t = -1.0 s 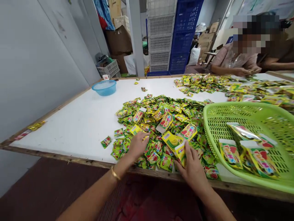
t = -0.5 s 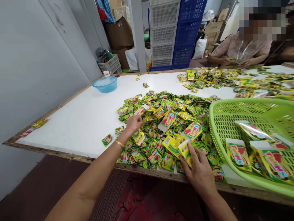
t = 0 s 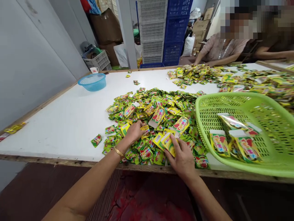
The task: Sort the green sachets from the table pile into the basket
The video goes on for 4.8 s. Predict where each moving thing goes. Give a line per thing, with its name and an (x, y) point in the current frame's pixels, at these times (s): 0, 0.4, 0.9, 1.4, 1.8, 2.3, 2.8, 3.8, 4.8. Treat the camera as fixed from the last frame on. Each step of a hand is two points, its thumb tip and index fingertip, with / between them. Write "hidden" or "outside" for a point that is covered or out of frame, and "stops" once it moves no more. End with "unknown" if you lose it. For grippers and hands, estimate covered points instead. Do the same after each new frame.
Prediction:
yellow-green printed pouch: (169, 143) (171, 151) (168, 154) (160, 146) (160, 144) (156, 141) (157, 145) (157, 147) (242, 127)
small yellow sachets: (145, 129) (140, 128) (157, 133) (145, 133) (149, 135) (149, 135) hidden hidden hidden
left hand: (144, 132)/(143, 126) (145, 130)/(142, 128) (164, 137)/(164, 138) (152, 137)/(148, 138) (157, 135)/(153, 136) (154, 136)/(154, 134) (152, 136)/(152, 130) (159, 145)/(166, 146) (139, 125)/(141, 125)
right hand: (166, 149)/(171, 135) (170, 144)/(163, 140) (171, 141)/(157, 149) (154, 149)/(157, 132) (156, 148)/(157, 131) (154, 149)/(157, 131) (156, 147)/(157, 132) (153, 149)/(157, 134) (161, 118)/(156, 116)

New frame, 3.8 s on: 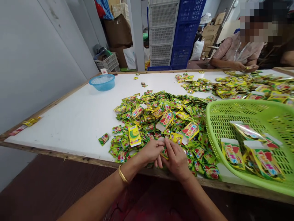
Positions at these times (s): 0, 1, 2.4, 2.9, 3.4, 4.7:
yellow-green printed pouch: (164, 151) (261, 137) stops
yellow-green printed pouch: (165, 120) (166, 119) (166, 146) (164, 148) (164, 159) hidden
yellow pouch with green melon print: hidden (172, 152) hidden hidden hidden (193, 164)
left hand: (166, 149)/(173, 152) (145, 127)/(148, 128) (161, 144)/(163, 142) (162, 146)/(160, 144) (165, 155)/(164, 161) (187, 168)/(192, 160)
right hand: (160, 153)/(165, 138) (169, 122)/(163, 120) (165, 149)/(169, 131) (163, 148)/(167, 134) (168, 157)/(167, 145) (192, 157)/(188, 151)

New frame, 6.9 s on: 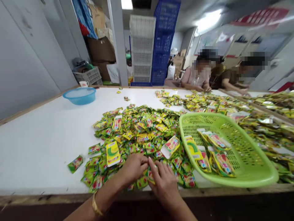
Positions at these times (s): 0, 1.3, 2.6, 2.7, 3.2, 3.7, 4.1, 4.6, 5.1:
yellow-green printed pouch: (151, 174) (190, 144) hidden hidden hidden hidden hidden hidden hidden
yellow-green printed pouch: (171, 146) (171, 146) (156, 157) (158, 158) (151, 163) (150, 170) stops
small yellow sachets: hidden hidden hidden (142, 158) (144, 149) hidden hidden hidden hidden
left hand: (146, 164)/(147, 168) (141, 149)/(146, 146) (144, 163)/(145, 160) (142, 161)/(143, 158) (146, 148)/(145, 143) (148, 157)/(142, 166) (149, 155)/(147, 162) (147, 161)/(147, 159) (148, 162)/(150, 169)
right hand: (148, 175)/(149, 158) (187, 145)/(194, 132) (157, 160)/(158, 142) (160, 161)/(160, 144) (149, 163)/(152, 147) (146, 171)/(147, 153) (143, 170)/(147, 150) (145, 173)/(147, 153) (147, 171)/(152, 153)

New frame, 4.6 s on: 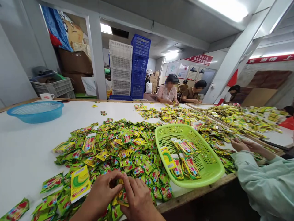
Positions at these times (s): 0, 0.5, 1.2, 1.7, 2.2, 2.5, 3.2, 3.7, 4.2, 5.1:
yellow-green printed pouch: (123, 195) (127, 191) (174, 143) hidden hidden hidden hidden hidden hidden hidden
yellow pouch with green melon print: (80, 183) (80, 183) (81, 185) (100, 184) (138, 178) (141, 175) (140, 183) (129, 189) (127, 188) (147, 170)
left hand: (122, 184)/(123, 181) (124, 185)/(127, 192) (91, 174)/(90, 168) (104, 187)/(106, 176) (104, 155)/(105, 155) (125, 183)/(125, 185) (120, 172)/(118, 175) (123, 179)/(124, 170) (122, 181)/(124, 179) (121, 176)/(123, 171)
right hand: (121, 200)/(123, 174) (123, 196)/(129, 172) (167, 147)/(178, 132) (115, 191)/(107, 177) (137, 183)/(142, 162) (140, 180)/(146, 161) (143, 190)/(139, 170) (131, 190)/(130, 169) (129, 194)/(127, 172) (151, 173)/(153, 156)

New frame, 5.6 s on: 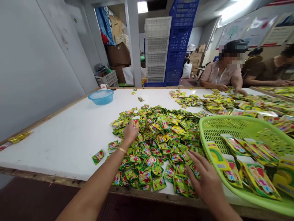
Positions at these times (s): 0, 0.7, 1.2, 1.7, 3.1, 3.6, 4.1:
yellow-green printed pouch: (135, 125) (177, 171) (174, 167) (163, 169) (162, 172) (159, 177) (158, 173)
small yellow sachets: hidden (162, 139) (152, 135) (151, 154) hidden hidden hidden
left hand: (139, 128)/(134, 120) (159, 139)/(159, 143) (152, 136)/(151, 137) (154, 153)/(152, 149) (161, 163)/(161, 164) (161, 165)/(159, 169) (158, 167)/(154, 169)
right hand: (188, 164)/(188, 151) (174, 169)/(179, 153) (175, 173)/(174, 157) (164, 173)/(162, 153) (157, 177)/(160, 157) (156, 181)/(159, 161) (157, 178)/(160, 157)

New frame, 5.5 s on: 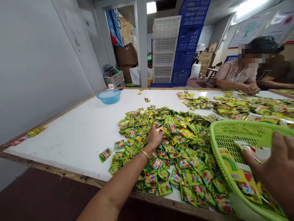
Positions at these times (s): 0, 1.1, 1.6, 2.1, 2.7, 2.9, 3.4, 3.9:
yellow-green printed pouch: (255, 155) (270, 176) stops
yellow-green printed pouch: (159, 131) (191, 172) (171, 169) (162, 172) (167, 173) stops
left hand: (162, 131)/(156, 125) (161, 136)/(159, 136) (152, 156)/(147, 156) (158, 156)/(156, 153) (163, 161)/(164, 156) (165, 168)/(168, 167) (167, 169)/(170, 173) (165, 172)/(165, 176)
right hand: (238, 148)/(268, 133) (189, 177)/(190, 159) (171, 175)/(170, 155) (166, 179)/(163, 157) (166, 177)/(169, 154) (165, 178)/(168, 156) (163, 176)/(169, 156) (166, 175)/(171, 156)

